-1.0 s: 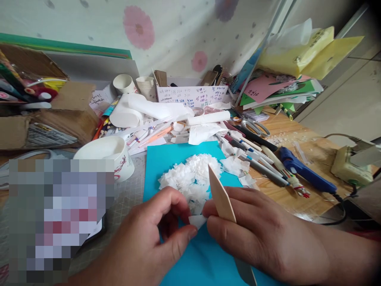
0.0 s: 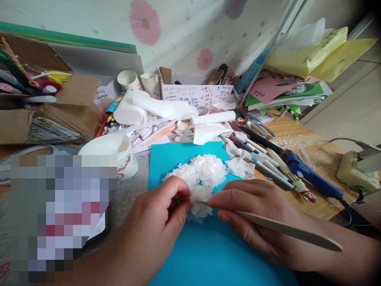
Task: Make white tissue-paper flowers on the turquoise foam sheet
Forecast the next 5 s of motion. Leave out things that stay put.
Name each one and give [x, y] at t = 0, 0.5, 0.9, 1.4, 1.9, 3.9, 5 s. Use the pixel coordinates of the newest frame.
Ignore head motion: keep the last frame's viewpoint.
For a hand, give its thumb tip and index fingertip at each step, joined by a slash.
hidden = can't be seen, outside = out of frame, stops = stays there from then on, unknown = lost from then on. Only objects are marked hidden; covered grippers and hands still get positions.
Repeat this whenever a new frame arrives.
pointed wooden craft stick: [268, 224] [228, 184] [244, 160] [248, 185] [250, 174] [222, 238] [311, 217]
small white tissue square: [200, 203] [193, 196] [199, 198] [199, 198] [199, 196] hidden hidden
small white tissue square: hidden hidden hidden hidden hidden [206, 245] [203, 208]
left hand: [188, 201]/[189, 206] [184, 210]/[189, 220] [185, 213]/[197, 210] [185, 211]/[192, 208] [185, 216]/[195, 220] [190, 233]/[196, 246] [192, 211]/[191, 222]
right hand: [221, 213]/[211, 213] [199, 189]/[205, 203] [217, 170]/[219, 183] [217, 197]/[212, 205] [219, 188]/[216, 193] [218, 247]/[221, 253] [266, 222]/[239, 216]

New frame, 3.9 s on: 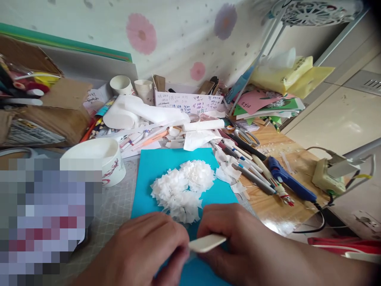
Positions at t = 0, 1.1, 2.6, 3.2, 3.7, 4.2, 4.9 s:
pointed wooden craft stick: [207, 243] [276, 217] [233, 243] [229, 239] [239, 163] [227, 178] [246, 204]
small white tissue square: [192, 253] [191, 214] [189, 212] [188, 212] [182, 213] hidden hidden
small white tissue square: hidden hidden hidden hidden hidden [222, 169] [218, 244]
left hand: [175, 241]/[181, 253] [179, 217]/[178, 229] [173, 224]/[181, 231] [171, 222]/[184, 216] [172, 226]/[184, 217] unknown
right hand: [202, 253]/[205, 259] [241, 224]/[219, 219] [217, 239]/[202, 234] [220, 237]/[203, 232] [236, 170]/[241, 176] [232, 181]/[229, 184] [231, 229]/[233, 232]

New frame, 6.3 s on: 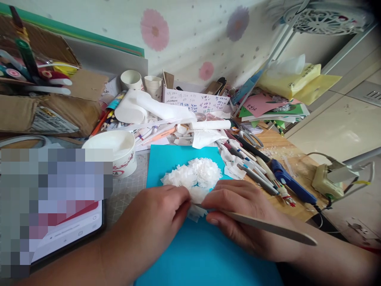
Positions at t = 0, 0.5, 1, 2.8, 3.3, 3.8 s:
pointed wooden craft stick: [256, 223] [232, 195] [279, 160] outside [245, 254] [286, 274]
small white tissue square: [198, 203] [192, 195] hidden hidden hidden hidden
turquoise foam sheet: [198, 221] [198, 221] [198, 221] [201, 225] [197, 195] [202, 199]
left hand: [186, 201]/[188, 211] [180, 200]/[185, 206] [178, 194]/[181, 193] unknown
right hand: [209, 216]/[207, 215] [200, 197]/[199, 203] [253, 159]/[246, 174] outside [249, 236]/[251, 246] [269, 277]/[258, 281]

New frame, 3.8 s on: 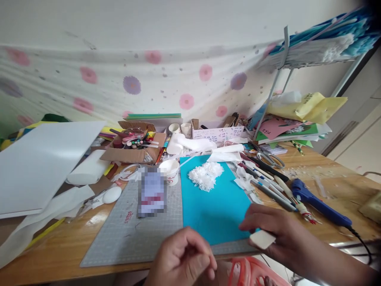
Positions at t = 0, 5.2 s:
pointed wooden craft stick: [262, 239] [261, 193]
blue hot glue gun: [318, 203] [271, 235]
right hand: [252, 240]/[244, 240] [262, 223]/[262, 230]

